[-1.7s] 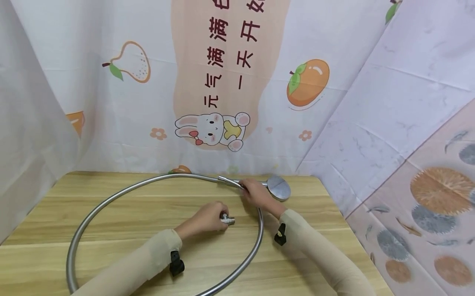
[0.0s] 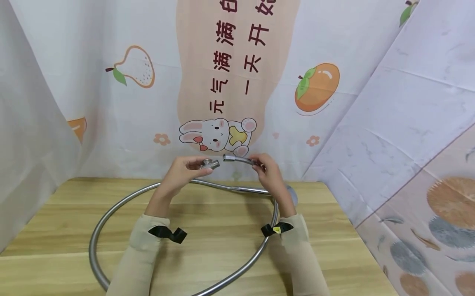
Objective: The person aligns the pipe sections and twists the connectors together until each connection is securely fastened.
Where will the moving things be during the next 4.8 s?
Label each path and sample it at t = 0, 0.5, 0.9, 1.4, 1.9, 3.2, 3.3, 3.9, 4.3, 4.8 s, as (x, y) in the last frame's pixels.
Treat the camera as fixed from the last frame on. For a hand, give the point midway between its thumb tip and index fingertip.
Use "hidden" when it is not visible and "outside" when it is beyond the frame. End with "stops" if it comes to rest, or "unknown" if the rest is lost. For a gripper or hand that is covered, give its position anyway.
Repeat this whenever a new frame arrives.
right hand: (250, 163) (254, 164) (253, 165) (250, 164) (247, 166) (235, 171) stops

